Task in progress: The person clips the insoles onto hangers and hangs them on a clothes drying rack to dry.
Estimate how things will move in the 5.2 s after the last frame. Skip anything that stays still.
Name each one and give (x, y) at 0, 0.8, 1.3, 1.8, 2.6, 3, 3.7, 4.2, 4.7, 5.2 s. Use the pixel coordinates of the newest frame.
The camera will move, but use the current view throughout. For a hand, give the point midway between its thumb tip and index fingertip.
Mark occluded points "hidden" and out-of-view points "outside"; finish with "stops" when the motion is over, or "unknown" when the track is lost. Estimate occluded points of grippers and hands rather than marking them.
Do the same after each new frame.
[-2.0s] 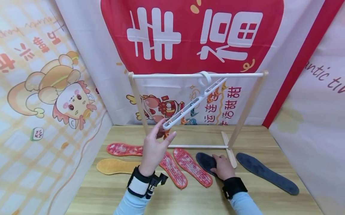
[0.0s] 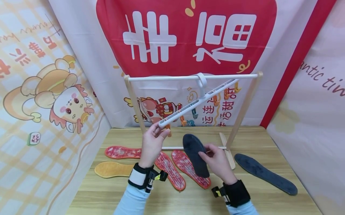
white clip hanger: (201, 102) (203, 101) (203, 102) (198, 102) (192, 101) (189, 99) stops
dark gray insole: (196, 155) (180, 153) (172, 149) (165, 148) (157, 143) (154, 137) (158, 139) stops
left hand: (164, 125) (160, 119) (157, 118) (153, 117) (147, 115) (143, 115) (142, 113) (144, 113) (138, 119) (138, 142)
right hand: (197, 151) (181, 148) (175, 145) (168, 143) (160, 140) (162, 139) (179, 144) (189, 153) (193, 157) (194, 160)

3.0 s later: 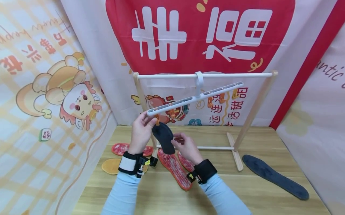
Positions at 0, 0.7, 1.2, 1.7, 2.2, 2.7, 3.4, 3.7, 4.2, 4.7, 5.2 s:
dark gray insole: (164, 138) (173, 141) stops
red patterned insole: (189, 165) (189, 165) (189, 165) (189, 165) (189, 165) (189, 165) (193, 165) (192, 165) (195, 170) (210, 173) (223, 171)
left hand: (152, 114) (151, 112) (152, 112) (146, 118) (145, 141) (150, 161) (164, 173) (166, 174) (167, 174) (170, 172) (175, 162)
right hand: (170, 139) (187, 144) (197, 153) (200, 157) (201, 160) (200, 161) (190, 156) (186, 157) (186, 155) (199, 155) (214, 150)

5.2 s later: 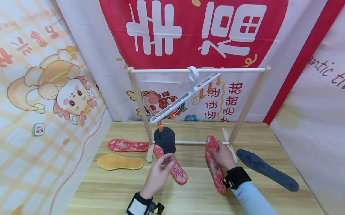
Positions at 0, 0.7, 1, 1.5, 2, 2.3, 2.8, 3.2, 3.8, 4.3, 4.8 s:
red patterned insole: (216, 165) (217, 157) (214, 155) (212, 155) (211, 154) (211, 154) (204, 148) (198, 145) (181, 138) (177, 136) (175, 134)
left hand: (170, 157) (176, 135) (175, 128) (164, 109) (168, 98) (170, 98) (164, 97) (161, 98) (162, 102) stops
right hand: (209, 145) (212, 137) (209, 136) (204, 136) (203, 135) (204, 135) (200, 135) (193, 134) (177, 129) (173, 126) (171, 125)

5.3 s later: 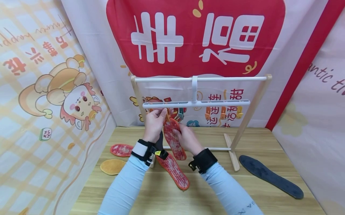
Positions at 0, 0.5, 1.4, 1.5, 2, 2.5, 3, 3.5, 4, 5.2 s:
red patterned insole: (174, 139) (172, 139) (178, 132) stops
red patterned insole: (174, 171) (174, 171) (174, 171) (174, 171) (174, 171) (174, 171) (174, 171) (175, 168) (178, 169) (165, 169)
left hand: (164, 107) (166, 109) (165, 112) (164, 113) (155, 129) (147, 152) (154, 158) (158, 157) (164, 156) (154, 156)
right hand: (171, 129) (169, 129) (183, 133) (186, 134) (201, 145) (214, 158) (220, 165) (222, 168) (221, 167) (216, 159)

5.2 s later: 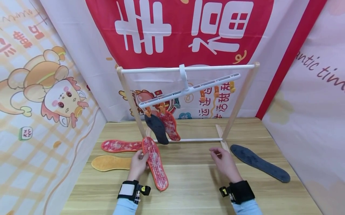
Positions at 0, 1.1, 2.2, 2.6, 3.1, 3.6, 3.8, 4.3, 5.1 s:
red patterned insole: (155, 164) (164, 146) (177, 138) (177, 135) (175, 134) (175, 133) (177, 132) (179, 131) (172, 129)
left hand: (146, 151) (157, 139) (170, 129) (169, 129) (169, 128) (168, 127) (170, 125) (171, 125) (165, 127)
right hand: (208, 151) (187, 113) (170, 101) (168, 104) (168, 103) (168, 103) (169, 103) (169, 103) (162, 103)

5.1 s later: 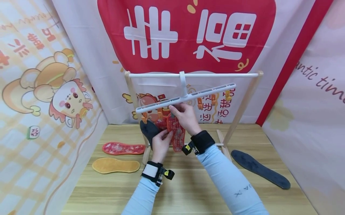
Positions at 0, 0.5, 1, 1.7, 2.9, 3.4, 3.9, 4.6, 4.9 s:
yellow insole: (116, 165) (116, 165) (116, 165) (116, 165) (119, 167) (120, 168) (122, 157) (153, 151) (171, 152)
left hand: (169, 130) (166, 131) (155, 135) (120, 155) (98, 165) (99, 166) (106, 151) (140, 142) (160, 141)
right hand: (167, 106) (172, 106) (184, 110) (205, 140) (220, 155) (222, 157) (223, 156) (218, 139) (213, 124)

